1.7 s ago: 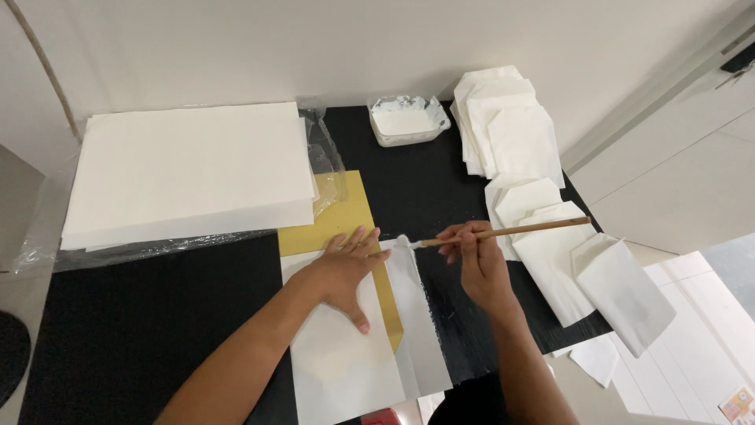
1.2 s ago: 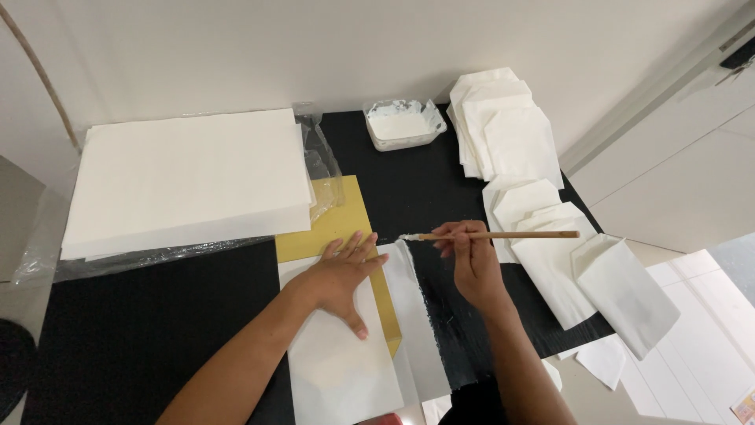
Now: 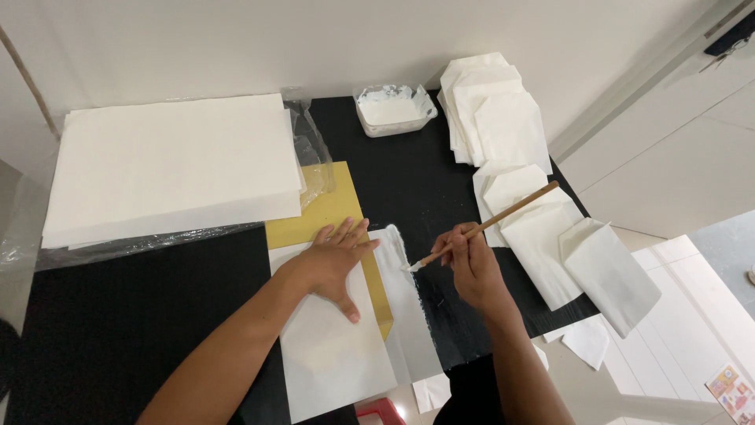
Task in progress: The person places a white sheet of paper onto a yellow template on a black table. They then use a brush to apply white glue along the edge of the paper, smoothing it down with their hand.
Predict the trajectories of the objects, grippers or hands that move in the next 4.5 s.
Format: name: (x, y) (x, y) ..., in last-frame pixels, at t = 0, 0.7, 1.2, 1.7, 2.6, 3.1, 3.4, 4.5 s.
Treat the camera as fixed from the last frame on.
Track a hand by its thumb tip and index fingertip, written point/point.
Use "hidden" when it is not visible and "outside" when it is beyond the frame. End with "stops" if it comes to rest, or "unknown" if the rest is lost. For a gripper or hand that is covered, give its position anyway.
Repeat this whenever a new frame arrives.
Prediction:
wooden-handled glue brush: (483, 227) (492, 233) (487, 241) (489, 250) (513, 298) (512, 296) (496, 276) (506, 279)
right hand: (457, 234)/(448, 243) (461, 233)/(450, 240) (456, 242)/(447, 251) (463, 255)/(453, 264) (458, 293)/(461, 293) (455, 287)/(457, 288) (451, 293)/(451, 296) (460, 303)/(455, 308)

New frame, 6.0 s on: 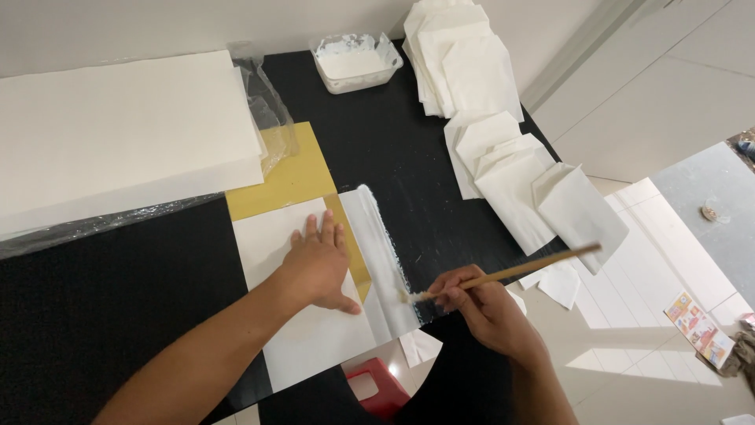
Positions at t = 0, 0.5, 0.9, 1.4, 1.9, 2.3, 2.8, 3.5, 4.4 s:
wooden-handled glue brush: (504, 273) (544, 308) (526, 314) (517, 302) (514, 292) (504, 284) (489, 244) (446, 163) (445, 178)
right hand: (450, 289)/(436, 299) (463, 300)/(475, 303) (453, 323)/(457, 326) (448, 308)/(449, 316) (441, 283)/(438, 284) (452, 309)/(451, 321) (436, 268)/(438, 281) (399, 183)/(394, 196) (395, 188)/(392, 197)

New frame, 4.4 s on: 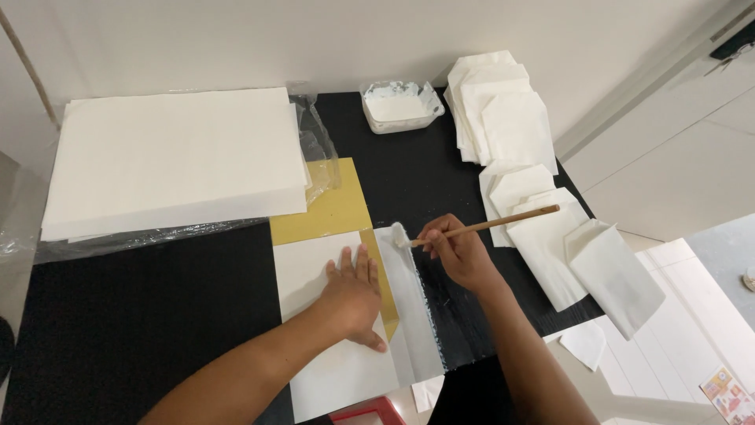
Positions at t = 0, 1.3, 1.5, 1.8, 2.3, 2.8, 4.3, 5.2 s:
wooden-handled glue brush: (480, 227) (498, 275) (492, 249) (484, 219) (482, 218) (480, 224) (483, 231) (483, 222)
right hand: (431, 231)/(426, 239) (455, 299)/(457, 312) (447, 268)/(445, 281) (434, 230)/(434, 241) (434, 212)/(428, 214) (434, 240)/(434, 255) (439, 248)/(437, 262) (433, 223)/(429, 235)

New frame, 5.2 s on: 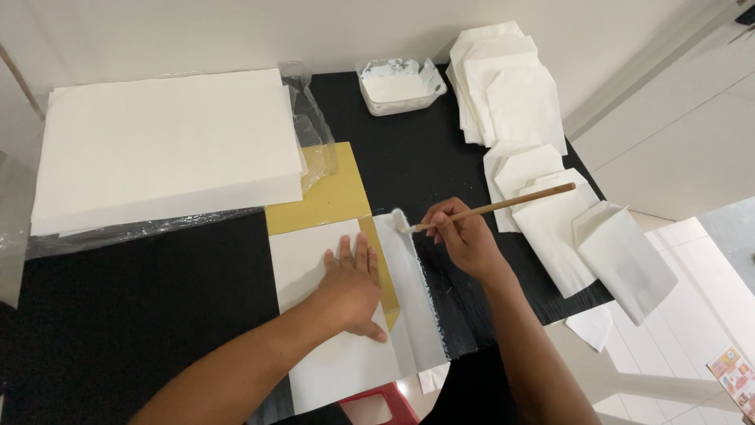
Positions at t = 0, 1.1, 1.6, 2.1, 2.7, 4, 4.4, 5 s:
wooden-handled glue brush: (487, 208) (495, 264) (489, 214) (475, 191) (479, 198) (459, 233) (464, 188) (471, 180)
right hand: (434, 209)/(431, 222) (458, 294)/(458, 312) (439, 230)/(435, 242) (422, 192)/(421, 202) (433, 214)/(431, 230) (431, 255)/(434, 276) (428, 212)/(428, 231) (420, 194)/(419, 205)

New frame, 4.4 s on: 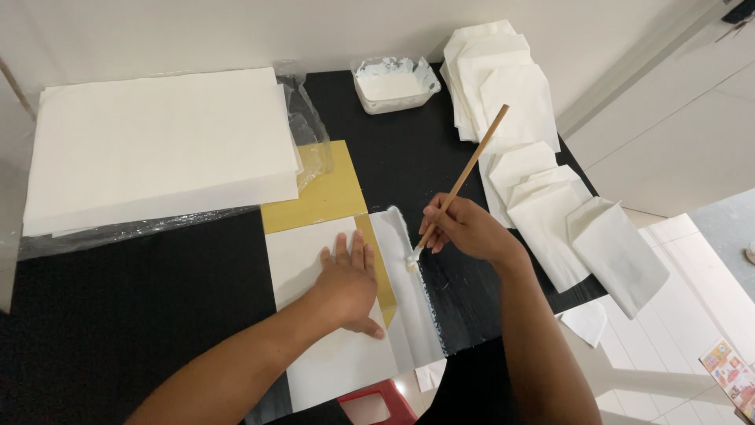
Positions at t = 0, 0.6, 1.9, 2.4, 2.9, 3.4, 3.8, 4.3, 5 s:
wooden-handled glue brush: (459, 184) (466, 176) (440, 248) (465, 260) (462, 197) (468, 176) (466, 180) (480, 181) (483, 185)
right hand: (423, 208)/(424, 227) (416, 190)/(415, 202) (420, 275)/(429, 296) (442, 288)/(446, 307) (426, 225)/(427, 239) (419, 184)/(417, 194) (417, 193)/(416, 206) (428, 190)/(423, 206) (437, 199)/(431, 219)

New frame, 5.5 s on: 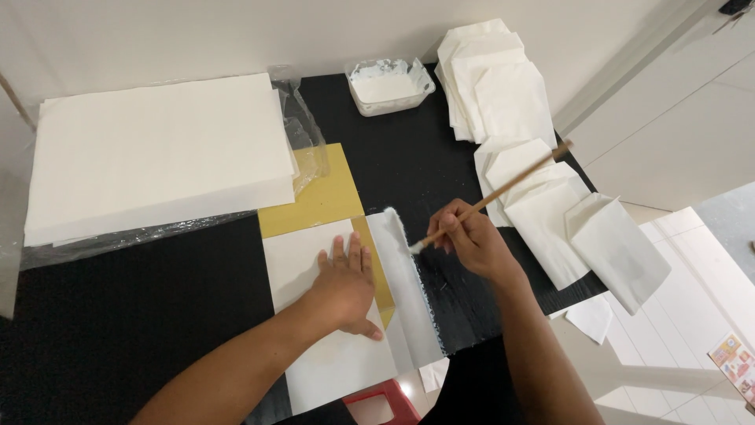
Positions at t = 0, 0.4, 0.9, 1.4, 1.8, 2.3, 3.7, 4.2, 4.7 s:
wooden-handled glue brush: (491, 197) (490, 215) (497, 237) (510, 256) (508, 280) (526, 302) (558, 312) (512, 307) (486, 273)
right hand: (440, 211)/(435, 231) (452, 234)/(446, 254) (457, 253)/(451, 278) (471, 272)/(463, 296) (472, 301)/(466, 324) (476, 321)/(466, 345) (495, 327)/(486, 346) (471, 331)/(459, 364) (453, 298)/(454, 321)

